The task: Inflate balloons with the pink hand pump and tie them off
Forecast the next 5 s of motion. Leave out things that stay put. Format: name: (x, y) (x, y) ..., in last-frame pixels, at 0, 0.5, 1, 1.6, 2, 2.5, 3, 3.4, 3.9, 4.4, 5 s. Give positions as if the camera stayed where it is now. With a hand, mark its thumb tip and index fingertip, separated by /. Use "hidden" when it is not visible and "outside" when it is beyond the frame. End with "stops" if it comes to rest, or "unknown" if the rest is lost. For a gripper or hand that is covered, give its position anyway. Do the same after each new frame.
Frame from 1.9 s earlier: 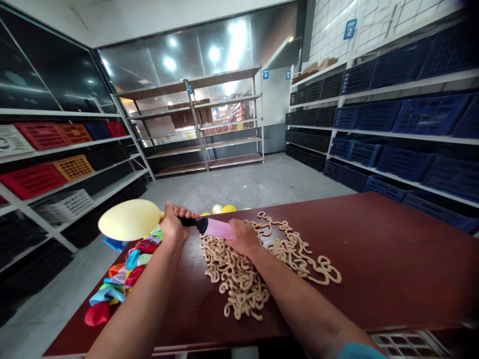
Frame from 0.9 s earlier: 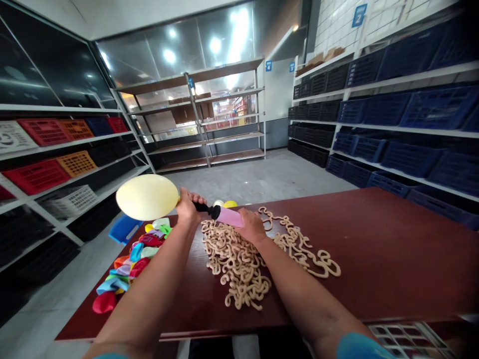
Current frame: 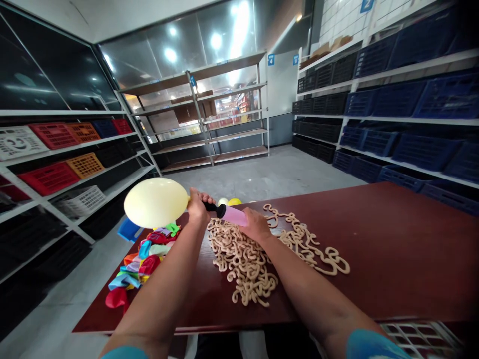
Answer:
pale yellow balloon: (156, 202) (88, 180) (152, 203) (99, 187) (148, 209) (86, 172) (152, 203) (98, 174) (135, 190) (111, 176) (139, 188)
left hand: (192, 187)/(199, 200) (153, 167)/(157, 183) (192, 187)/(199, 200) (160, 172)/(165, 186) (192, 189)/(199, 201) (153, 168)/(158, 182) (196, 186)/(202, 198) (164, 172)/(166, 185) (186, 184)/(189, 196) (171, 176)/(174, 190) (188, 184)/(192, 196)

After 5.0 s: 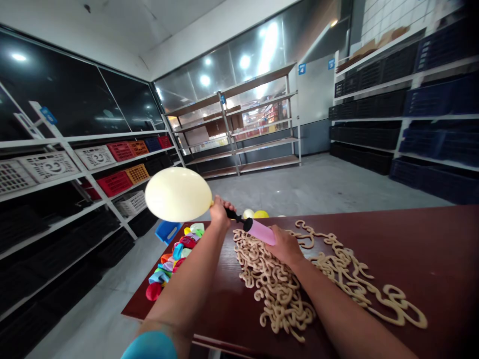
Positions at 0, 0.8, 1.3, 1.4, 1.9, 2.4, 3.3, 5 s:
pale yellow balloon: (178, 194) (149, 179) (187, 199) (180, 207) (141, 184) (181, 211) (174, 208) (192, 218)
pink hand pump: (258, 230) (257, 232) (257, 231) (255, 231) (258, 231) (257, 231) (257, 232) (292, 247)
left hand: (217, 194)/(221, 205) (193, 186)/(194, 196) (223, 201)/(227, 212) (221, 200)/(224, 211) (192, 185)/(193, 195) (222, 202)/(227, 213) (215, 199)/(219, 209) (234, 215)/(235, 223)
right hand: (269, 241)/(270, 233) (271, 240)/(271, 233) (269, 241)/(270, 233) (269, 240)/(269, 233) (271, 239)/(271, 233) (269, 241)/(270, 232) (270, 241)/(270, 232) (258, 245)/(251, 229)

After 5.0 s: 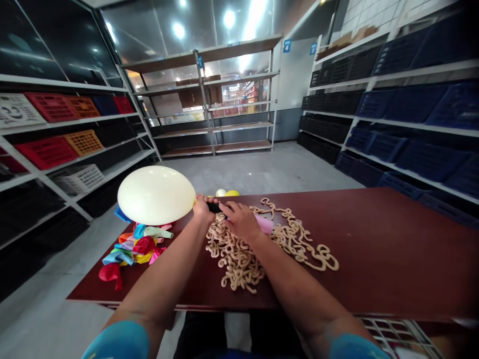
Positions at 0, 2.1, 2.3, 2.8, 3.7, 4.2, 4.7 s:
pale yellow balloon: (156, 194) (229, 165) (182, 181) (192, 175) (205, 178) (203, 183) (208, 189)
pink hand pump: (256, 220) (268, 226) stops
tan tying cord: hidden hidden hidden (236, 210) (217, 198) (219, 211) (222, 215)
left hand: (204, 193)/(205, 200) (209, 200)/(206, 207) (197, 202)/(197, 205) (202, 204)/(204, 207) (208, 204)/(211, 208) (215, 207)/(219, 212) (221, 212)/(222, 221)
right hand: (226, 220)/(220, 205) (223, 215)/(222, 212) (225, 220)/(226, 219) (235, 201)/(234, 201) (229, 193)/(226, 189) (216, 219)/(214, 221) (221, 216)/(222, 214)

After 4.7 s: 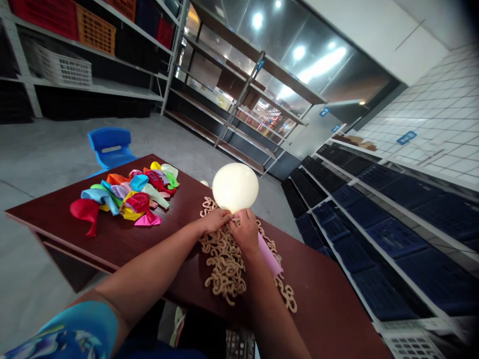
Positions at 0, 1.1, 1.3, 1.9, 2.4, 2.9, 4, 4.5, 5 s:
pale yellow balloon: (235, 187) (233, 182) (232, 176) (254, 178) (256, 178) (238, 187) (246, 188) stops
left hand: (236, 216)/(230, 223) (232, 205)/(228, 210) (234, 211)/(229, 213) (236, 212)/(230, 215) (232, 208)/(226, 211) (229, 207)/(225, 216) (235, 215)/(233, 221) (232, 212)/(230, 218) (230, 213)/(228, 220)
right hand: (234, 219)/(235, 218) (238, 211)/(232, 214) (232, 213)/(227, 207) (232, 215)/(227, 211) (229, 216)/(224, 218) (233, 220)/(229, 219) (238, 218)/(238, 218) (240, 215)/(236, 216) (236, 216)/(234, 214)

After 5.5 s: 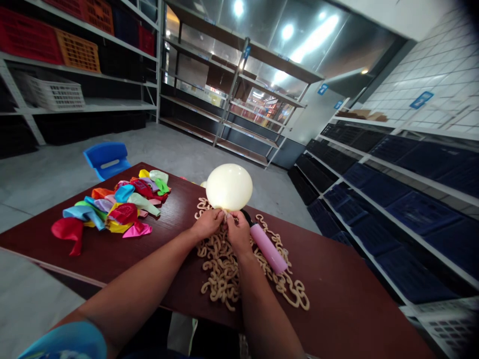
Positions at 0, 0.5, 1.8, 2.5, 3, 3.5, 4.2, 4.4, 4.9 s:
pale green balloon: (144, 203) (144, 203) (144, 203) (144, 203) (152, 208) (177, 214) (221, 224) (215, 224) (198, 205)
tan tying cord: (226, 215) (235, 221) hidden hidden hidden hidden hidden hidden hidden
left hand: (223, 212)/(221, 221) (235, 223)/(227, 233) (240, 190)/(227, 196) (148, 189)/(152, 189) (152, 212)/(158, 208) unknown
right hand: (230, 215)/(227, 215) (244, 214)/(243, 214) (235, 215)/(236, 209) (234, 217)/(232, 211) (230, 218)/(229, 213) (228, 218)/(225, 213) (227, 220)/(226, 217) (220, 226)/(216, 223) (237, 220)/(235, 212)

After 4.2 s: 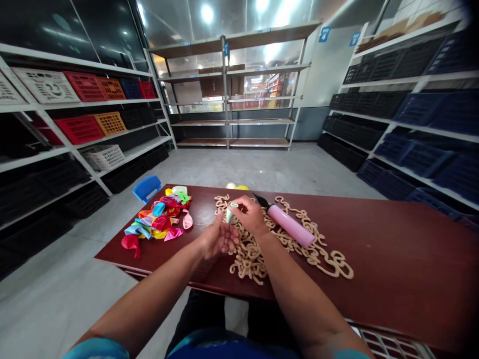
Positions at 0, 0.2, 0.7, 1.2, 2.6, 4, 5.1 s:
pink hand pump: (287, 223) (287, 223) (287, 223) (275, 215) (227, 208) (241, 201) (245, 200)
pale green balloon: (230, 212) (225, 214) (209, 203) (200, 200) (191, 204) (164, 155) (175, 142)
left hand: (220, 209)/(235, 231) (216, 205)/(241, 221) (221, 194)/(224, 193) (209, 193)/(210, 188) (202, 190)/(203, 191) (188, 147)/(187, 163) (205, 144)/(203, 162)
right hand: (233, 208)/(232, 205) (229, 214)/(224, 212) (241, 205)/(238, 199) (277, 225)/(280, 213) (240, 217)/(236, 201) (243, 213)/(250, 206) (246, 212)/(252, 203)

